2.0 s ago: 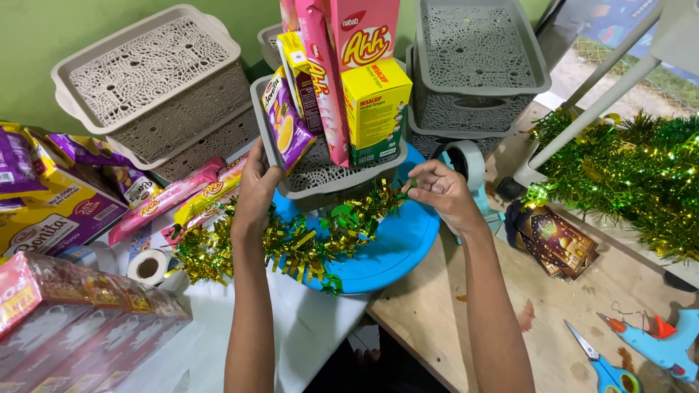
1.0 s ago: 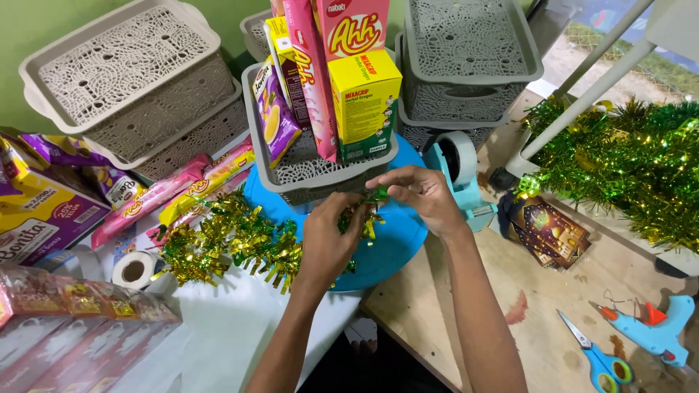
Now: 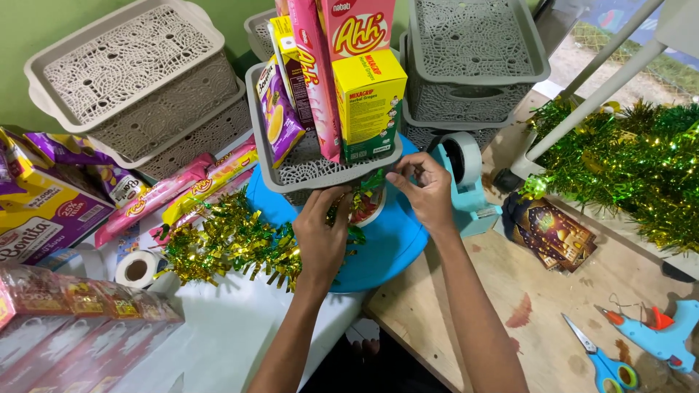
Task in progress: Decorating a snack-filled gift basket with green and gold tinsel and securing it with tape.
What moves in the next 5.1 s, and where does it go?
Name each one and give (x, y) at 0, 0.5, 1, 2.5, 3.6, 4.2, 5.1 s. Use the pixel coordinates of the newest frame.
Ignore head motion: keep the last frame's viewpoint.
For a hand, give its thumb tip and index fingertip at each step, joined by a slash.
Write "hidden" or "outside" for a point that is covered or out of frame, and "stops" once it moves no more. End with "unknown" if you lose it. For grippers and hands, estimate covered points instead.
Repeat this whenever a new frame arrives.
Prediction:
left hand: (346, 194)/(349, 186) (354, 195)/(341, 210) (347, 186)/(339, 207) (379, 178)/(377, 165) (372, 169)/(365, 164) stops
right hand: (389, 172)/(398, 167) (390, 171)/(399, 170) (391, 163)/(399, 163) (387, 163)/(384, 160) stops

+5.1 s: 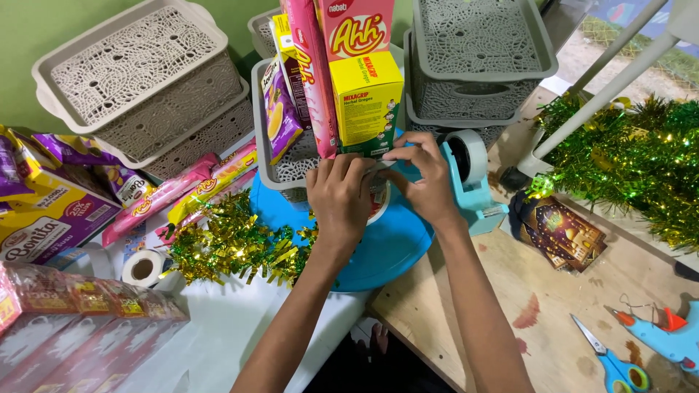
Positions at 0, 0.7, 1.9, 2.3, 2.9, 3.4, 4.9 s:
right hand: (380, 167)/(385, 158) (388, 162)/(384, 156) (380, 169)/(385, 148) (387, 169)/(385, 150) (398, 159)/(387, 150) stops

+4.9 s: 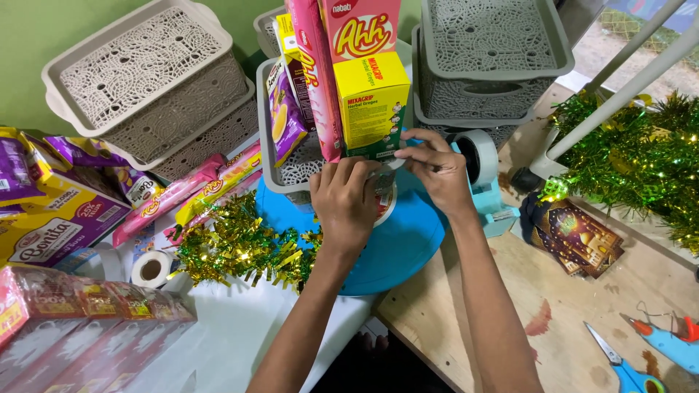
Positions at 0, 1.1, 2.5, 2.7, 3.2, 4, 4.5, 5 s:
green and gold tinsel garland: (251, 245) (260, 241) (272, 258) stops
left hand: (374, 171)/(375, 167) (326, 267)/(311, 234) (495, 232)/(480, 163) (490, 232)/(479, 156) (489, 230)/(482, 156) (486, 228)/(485, 158) stops
right hand: (403, 158)/(395, 152) (406, 162)/(406, 156) (512, 202)/(502, 201) (503, 205)/(500, 203) (502, 205)/(501, 194) (505, 228)/(503, 224) (506, 227)/(495, 222) (506, 228)/(497, 226)

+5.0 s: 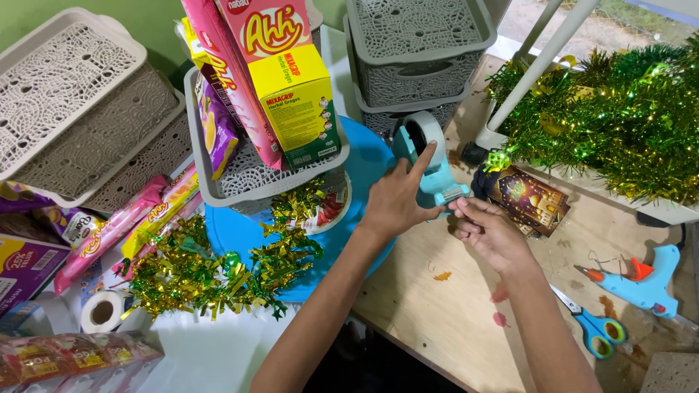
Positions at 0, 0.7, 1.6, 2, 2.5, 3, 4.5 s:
grey gift basket filled with snacks: (268, 131) (268, 131) (273, 123) (276, 128) (277, 130) (276, 126) (242, 134)
green and gold tinsel garland: (229, 275) (229, 275) (221, 230) (219, 226) (221, 234) (212, 243) (242, 246)
round blue turntable: (301, 212) (301, 212) (301, 212) (307, 232) (306, 232) (306, 230) (297, 237)
left hand: (441, 208)/(432, 143) (426, 253)/(422, 193) (251, 244)/(226, 214) (227, 232)/(214, 193) (239, 221)/(244, 194) (258, 224)/(262, 200) (225, 268)/(230, 242)
right hand: (461, 204)/(452, 203) (444, 227)/(438, 229) (314, 196)/(309, 173) (346, 178)/(328, 162) (356, 193)/(347, 165) (298, 222)/(296, 181) (311, 237)/(296, 176)

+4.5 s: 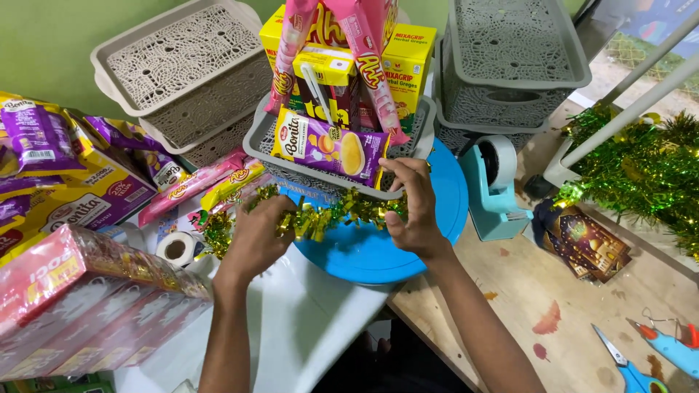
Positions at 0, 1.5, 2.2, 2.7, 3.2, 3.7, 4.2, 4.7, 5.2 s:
grey gift basket filled with snacks: (341, 118) (339, 118) (339, 114) (349, 117) (353, 118) (355, 117) stops
green and gold tinsel garland: (311, 217) (311, 207) (309, 201) (323, 199) (323, 200) (326, 197) (327, 197) (335, 200) (338, 200)
left hand: (289, 234)/(299, 212) (275, 204)/(263, 195) (265, 196)/(252, 175) (282, 198)/(275, 190) (273, 200)/(272, 184) (273, 198)/(259, 171) (266, 182)/(273, 166) (286, 195)/(288, 186) (287, 196)/(289, 188)
right hand: (389, 216)/(382, 162) (383, 207)/(393, 178) (362, 217)/(375, 185) (400, 204)/(418, 149) (389, 197)/(423, 142) (399, 185)/(425, 144) (396, 186)/(425, 145) (412, 177)/(453, 120) (409, 186)/(449, 139)

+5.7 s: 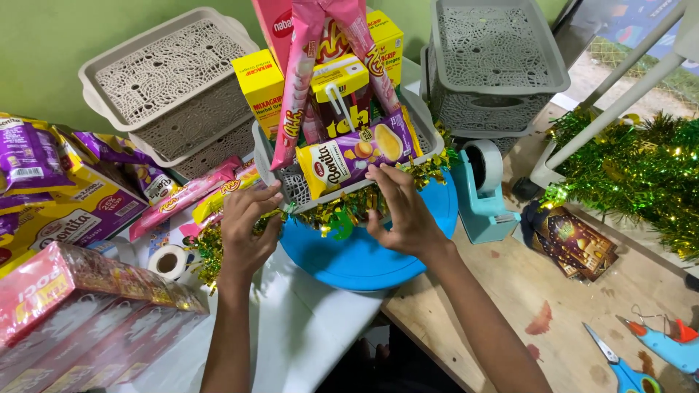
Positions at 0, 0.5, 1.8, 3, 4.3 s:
grey gift basket filled with snacks: (344, 120) (331, 130) stops
green and gold tinsel garland: (325, 213) (356, 211) (363, 207) (329, 206) (349, 217)
left hand: (281, 210)/(282, 201) (328, 221)/(321, 214) (355, 196)/(361, 189) (275, 191)/(265, 181) (362, 230)/(349, 220)
right hand: (371, 208)/(369, 168) (395, 182)/(391, 131) (379, 197)/(370, 166) (380, 197)/(371, 162) (383, 198)/(375, 158)

